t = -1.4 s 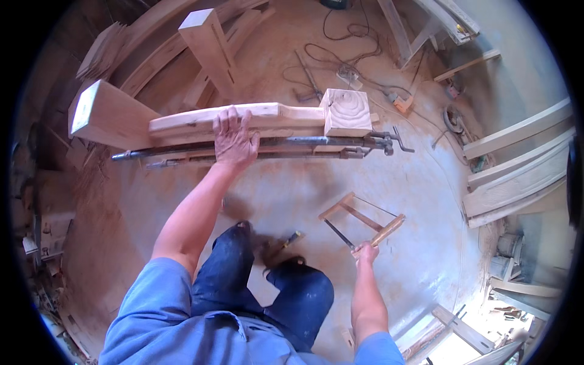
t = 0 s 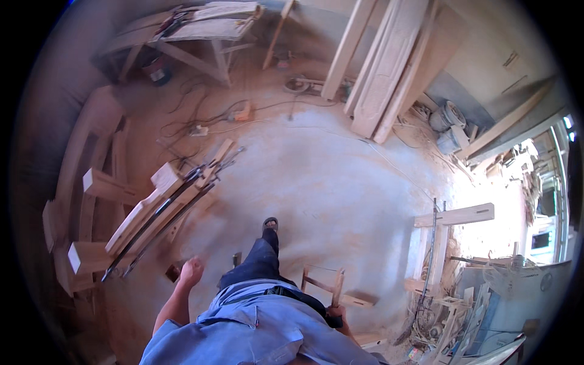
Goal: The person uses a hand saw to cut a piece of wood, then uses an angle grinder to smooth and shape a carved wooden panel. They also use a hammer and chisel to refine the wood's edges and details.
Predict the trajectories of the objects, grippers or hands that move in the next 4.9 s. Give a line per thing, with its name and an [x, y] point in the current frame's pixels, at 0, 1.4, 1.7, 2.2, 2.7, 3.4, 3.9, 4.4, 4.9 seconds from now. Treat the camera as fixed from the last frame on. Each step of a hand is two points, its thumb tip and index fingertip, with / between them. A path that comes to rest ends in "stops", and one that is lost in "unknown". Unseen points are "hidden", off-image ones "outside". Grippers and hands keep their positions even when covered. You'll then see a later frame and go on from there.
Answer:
wooden frame saw: [322, 286] [278, 89] [232, 76] [212, 80] [214, 73] [221, 67] stops
left hand: [201, 267]/[200, 263] [246, 182]/[250, 189] [246, 162]/[250, 167] [299, 115]/[302, 127] [264, 82]/[264, 91] [323, 126]/[328, 130] [378, 126]/[379, 129] [371, 176]/[372, 180] [368, 211]/[369, 211]
right hand: [324, 310]/[324, 312] [301, 96]/[300, 95] [253, 75]/[251, 74] [226, 77]/[223, 79] [236, 75]/[232, 76] [250, 79]/[247, 81] [270, 115]/[266, 121] [235, 152]/[234, 155] [237, 174]/[231, 179]

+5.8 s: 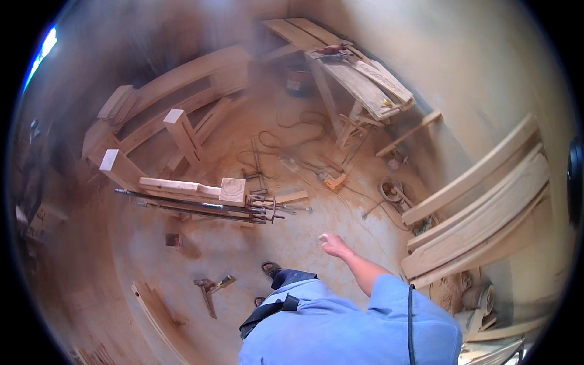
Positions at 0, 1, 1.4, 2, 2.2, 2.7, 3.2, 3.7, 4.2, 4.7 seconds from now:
left hand: [221, 343]/[224, 345] [232, 364]/outside outside outside [221, 364]/outside [196, 341]/[203, 345] [161, 327]/[165, 331] [85, 282]/[88, 285] [62, 262]/[63, 263] [88, 284]/[90, 285]
right hand: [324, 245]/[319, 239] [342, 292]/[338, 287] [333, 258]/[329, 253] [267, 249]/[263, 246] [250, 251]/[246, 247] [215, 238]/[216, 237] [123, 211]/[122, 212] [105, 205]/[107, 206] [74, 205]/[76, 206] [38, 237]/[38, 239]

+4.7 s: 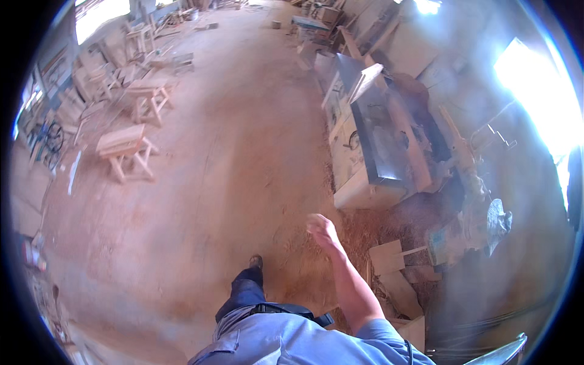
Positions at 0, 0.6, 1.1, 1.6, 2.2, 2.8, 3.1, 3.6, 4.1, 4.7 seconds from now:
wide carved wooden panel with tenons: [366, 81] [366, 81] [366, 81] [372, 62] [377, 59] [372, 73] [360, 75] [352, 105] [338, 190] [301, 323]
left hand: [194, 333]/[193, 333] [260, 116]/[259, 120] [303, 116]/[297, 118] [352, 77]/[363, 67] [368, 71]/[372, 72] [361, 76]/[365, 79] [365, 87]/[368, 87] [358, 108]/[363, 110] [338, 186]/[346, 190] [324, 274]/[332, 277]
right hand: [309, 225]/[308, 218] [334, 196]/[331, 196] [352, 100]/[362, 100] [350, 85]/[364, 82] [354, 84]/[364, 84] [333, 92]/[338, 95] [331, 108]/[338, 112] [302, 147]/[305, 154] [226, 180]/[224, 183] [171, 276]/[170, 279]

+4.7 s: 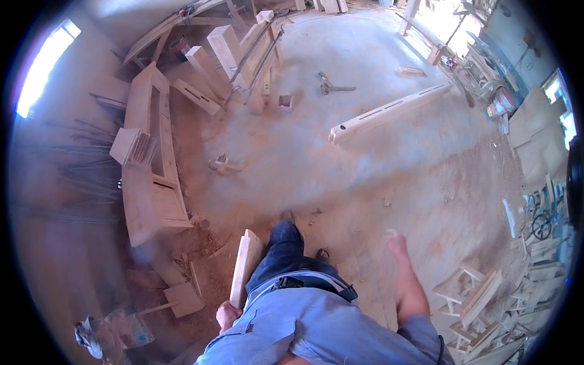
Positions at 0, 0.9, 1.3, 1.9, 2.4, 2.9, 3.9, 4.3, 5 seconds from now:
wooden frame saw: hidden hidden [239, 17] [239, 17] [239, 17] [239, 17] [239, 17] [239, 17] [251, 13]
wide carved wooden panel with tenons: [244, 272] [247, 93] [271, 62] [296, 26] outside outside outside outside outside
left hand: [241, 310]/[233, 308] [241, 113]/[233, 115] [266, 72]/[260, 78] [294, 28]/[290, 33] outside outside outside outside outside
right hand: [389, 237]/[388, 232] [375, 167]/[374, 168] [382, 62]/[382, 61] [383, 28]/[382, 28] [358, 11]/[356, 13] [327, 1]/[325, 2] [258, 1]/[256, 2] [243, 13]/[243, 13] [238, 13]/[238, 12]

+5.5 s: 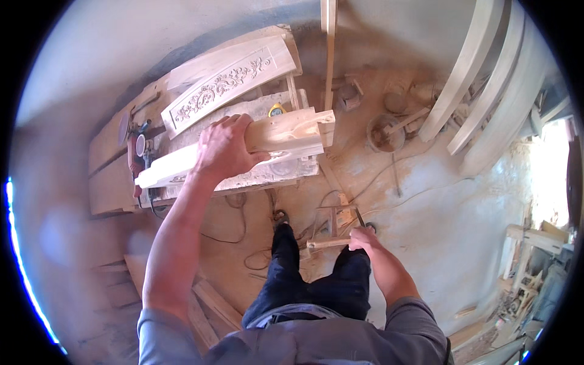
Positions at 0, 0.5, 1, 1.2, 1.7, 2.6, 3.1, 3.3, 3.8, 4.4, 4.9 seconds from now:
wooden frame saw: [334, 212] [436, 139] [408, 98] [406, 106] [402, 98] [417, 129] [397, 87] [409, 124] [416, 146] [384, 122] [355, 102]
wide carved wooden panel with tenons: [242, 148] [220, 158] [217, 161] [216, 161] [214, 160] [216, 160] [216, 156] [212, 158] [214, 155] [224, 156] [233, 146]
left hand: [265, 156]/[248, 128] [290, 146]/[276, 124] [294, 145]/[279, 119] [292, 144]/[279, 121] [291, 144]/[280, 121] [291, 142]/[276, 122] [291, 142]/[278, 123] [287, 142]/[274, 124] [293, 145]/[275, 121] [289, 143]/[273, 119] [283, 139]/[269, 110]
right hand: [353, 242]/[354, 238] [423, 224]/[422, 240] [387, 242]/[381, 256] [384, 238]/[377, 256] [380, 229]/[375, 249] [380, 266]/[376, 287] [374, 216]/[371, 240] [372, 259]/[370, 279] [366, 282]/[367, 296] [341, 240]/[343, 253] [336, 216]/[335, 232]

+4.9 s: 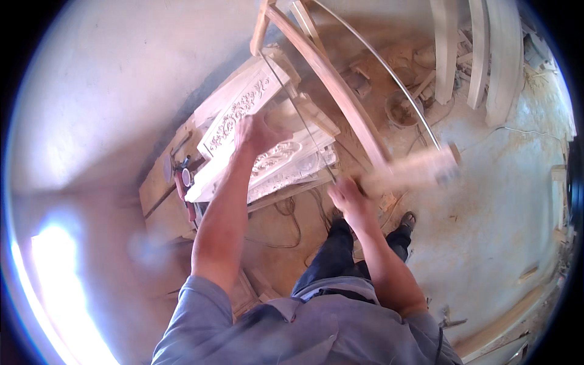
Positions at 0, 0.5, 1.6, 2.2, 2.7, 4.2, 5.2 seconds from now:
wooden frame saw: [336, 87] [366, 103] [426, 236] [430, 141] [341, 74] [311, 68] [399, 189]
wide carved wooden panel with tenons: [255, 151] [261, 151] [289, 193] [264, 176] [253, 148] [246, 167] [288, 203]
left hand: [291, 135]/[276, 116] [292, 135]/[275, 116] [319, 206]/[321, 186] [293, 167]/[289, 142] [286, 126]/[271, 106] [288, 135]/[287, 124] [270, 228]/[273, 227]
right hand: [339, 182]/[343, 196] [340, 204]/[348, 209] [418, 267]/[419, 278] [406, 253]/[408, 258] [355, 191]/[361, 200] [360, 181]/[370, 198] [410, 219]/[414, 223]

